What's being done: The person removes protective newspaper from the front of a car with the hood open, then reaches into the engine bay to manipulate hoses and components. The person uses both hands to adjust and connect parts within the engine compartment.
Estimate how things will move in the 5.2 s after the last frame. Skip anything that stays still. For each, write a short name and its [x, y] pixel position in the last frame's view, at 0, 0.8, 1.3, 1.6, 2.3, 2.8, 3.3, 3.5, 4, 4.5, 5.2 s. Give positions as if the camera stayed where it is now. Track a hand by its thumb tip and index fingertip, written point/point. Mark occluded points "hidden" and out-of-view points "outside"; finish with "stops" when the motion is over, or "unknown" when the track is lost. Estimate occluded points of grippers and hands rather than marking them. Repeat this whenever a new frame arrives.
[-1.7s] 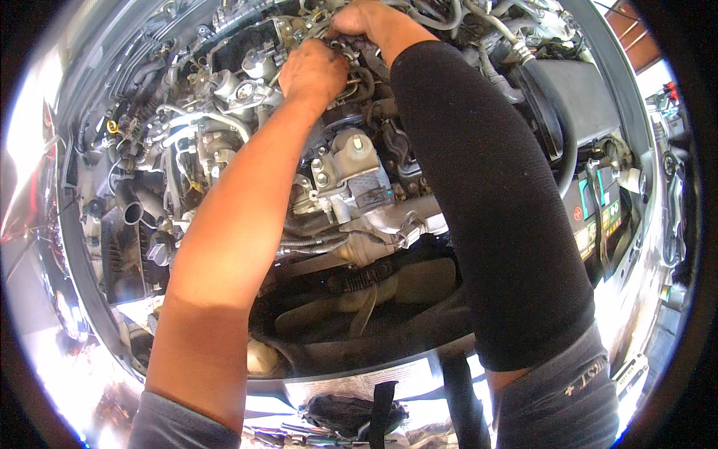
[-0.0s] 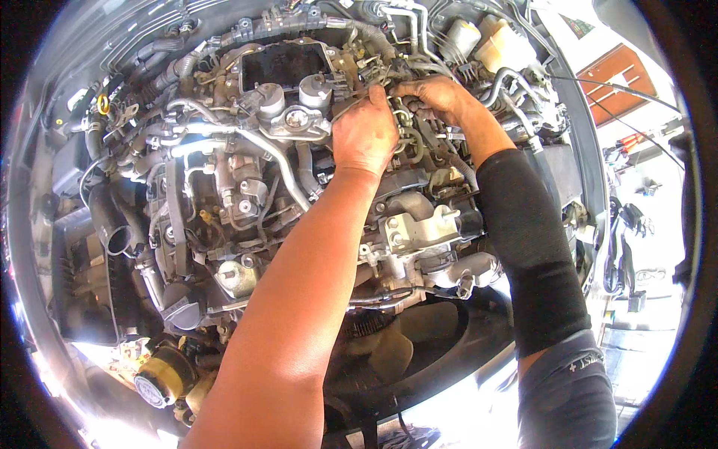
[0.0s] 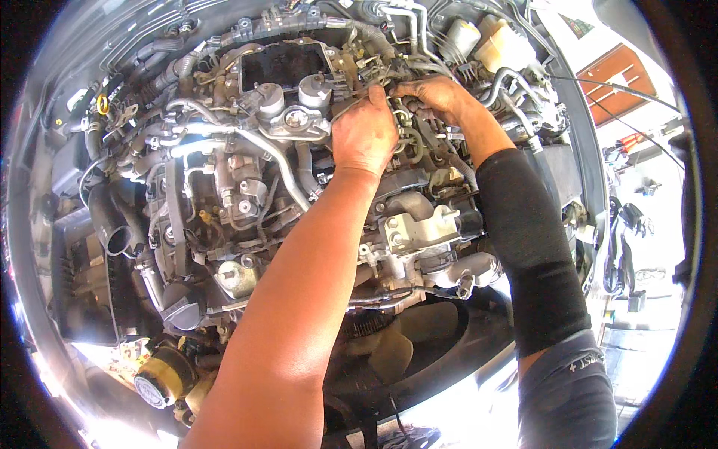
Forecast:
right hand: [395, 93]/[395, 96] [393, 77]/[391, 87] [376, 78]/[386, 86] [371, 74]/[383, 83] [364, 71]/[375, 84] [368, 71]/[372, 75] [374, 76]/[371, 78] [376, 77]/[373, 77] [382, 76]/[379, 75] [386, 78]/[382, 78] [377, 75]/[376, 76]

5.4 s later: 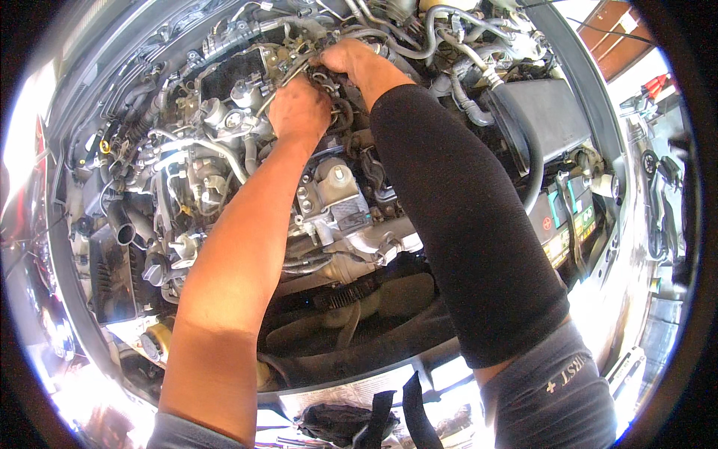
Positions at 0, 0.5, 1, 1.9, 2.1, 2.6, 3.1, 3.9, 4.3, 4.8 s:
small thin metal hand tool: hidden hidden hidden hidden hidden hidden hidden hidden [207, 162] [239, 374]
left hand: [316, 95]/[306, 92] [319, 94]/[309, 97] [320, 97]/[309, 94] [321, 90]/[310, 88] [320, 93]/[309, 92] [322, 94]/[311, 94] [323, 96]/[312, 94] [318, 86]/[310, 85] [198, 195]/[196, 190] [241, 386]/[237, 364]
right hand: [311, 62]/[324, 59] [313, 63]/[324, 62] [320, 60]/[326, 60] [325, 60]/[331, 61] [325, 60]/[329, 61] [324, 60]/[327, 61] [317, 62]/[329, 61] [323, 56]/[332, 65] [313, 70]/[340, 75] [333, 64]/[342, 70]

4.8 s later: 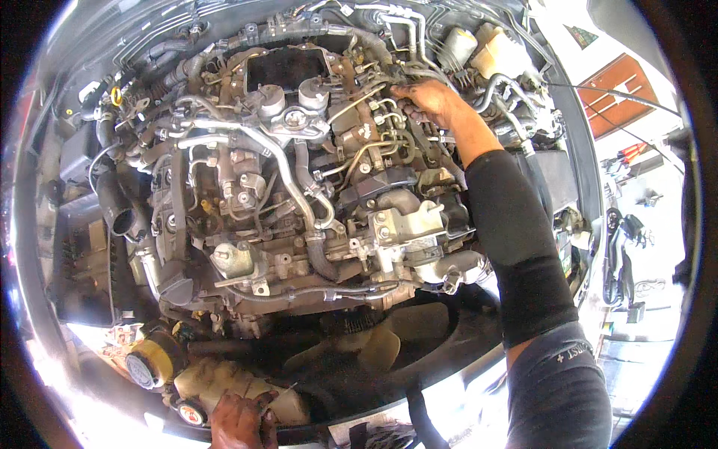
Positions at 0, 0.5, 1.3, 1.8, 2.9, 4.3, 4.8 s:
small thin metal hand tool: [267, 406] hidden hidden [280, 398] [295, 131] [383, 70] [384, 68]
left hand: [268, 419]/[268, 396] [275, 424]/[282, 395] [273, 423]/[279, 396] [270, 423]/[271, 402] [286, 73]/[271, 82] [367, 71]/[366, 61] [362, 68]/[369, 60]
right hand: [389, 92]/[393, 100] [395, 94]/[397, 98] [394, 95]/[396, 100] [383, 91]/[390, 99] [290, 149]/[293, 99] [396, 74]/[395, 68] [403, 80]/[392, 67]

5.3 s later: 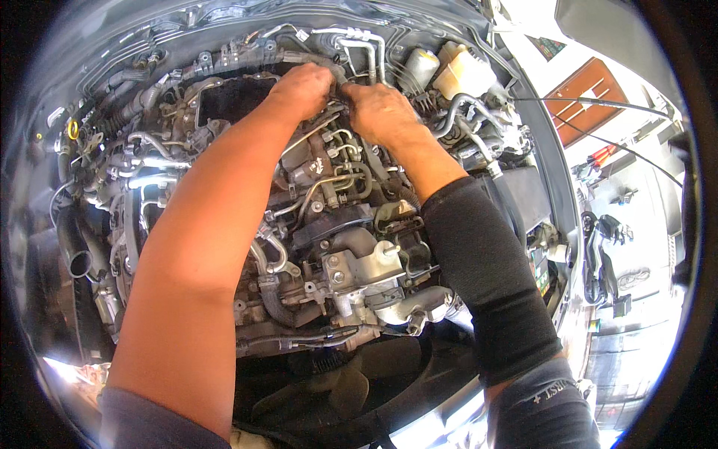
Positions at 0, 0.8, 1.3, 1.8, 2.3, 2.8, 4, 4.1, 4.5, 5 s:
small thin metal hand tool: [339, 99] [344, 101] [342, 101] [342, 99] [341, 99] [343, 100] [341, 100] [342, 100] [346, 100] [367, 79]
right hand: [360, 107]/[348, 94] [363, 107]/[351, 90] [364, 106]/[350, 89] [359, 106]/[350, 89] [357, 104]/[351, 87] [365, 103]/[353, 88] [360, 105]/[350, 87] [362, 105]/[349, 86] [359, 103]/[352, 86] [377, 91]/[381, 78]

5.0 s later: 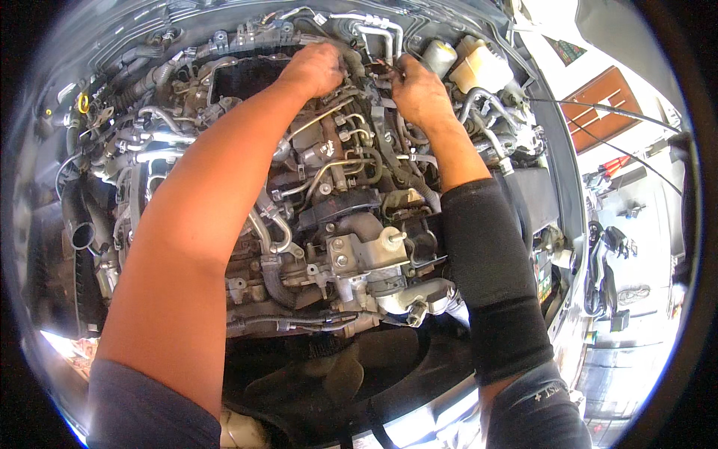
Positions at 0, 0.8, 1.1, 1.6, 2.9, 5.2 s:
small thin metal hand tool: [384, 66] [359, 85] [358, 84] [358, 85] stops
left hand: [339, 73]/[334, 63] [335, 81]/[339, 74] [343, 83]/[344, 71] [334, 78]/[342, 73] [324, 80]/[337, 71] [331, 81]/[340, 71]
right hand: [393, 78]/[397, 66] [374, 95]/[374, 82] [376, 91]/[373, 80] [370, 91]/[368, 84] [370, 93]/[362, 84] [374, 98]/[364, 87]

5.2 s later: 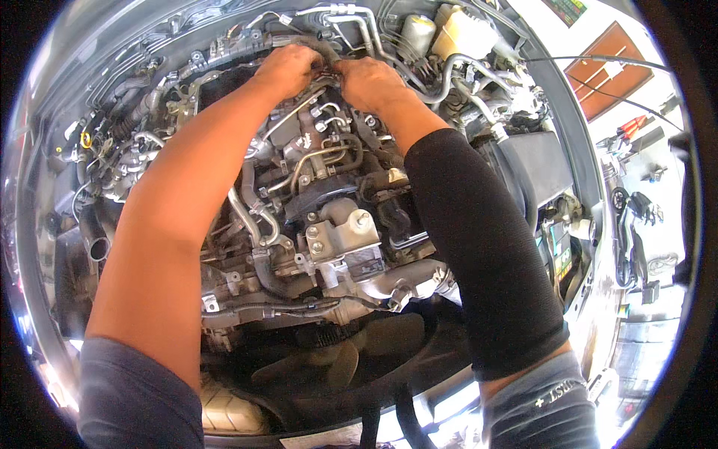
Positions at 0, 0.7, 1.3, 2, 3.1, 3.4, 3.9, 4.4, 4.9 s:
small thin metal hand tool: [331, 75] [330, 72] [343, 57] [368, 54] [336, 68] [335, 73] [329, 76] [335, 68] [338, 69]
right hand: [351, 81]/[342, 72] [347, 75]/[340, 65] [354, 65]/[355, 56] [374, 65]/[381, 54] [353, 77]/[357, 66] [347, 80]/[350, 72] [346, 84]/[341, 75] [345, 72]/[344, 64] [346, 73]/[348, 64]

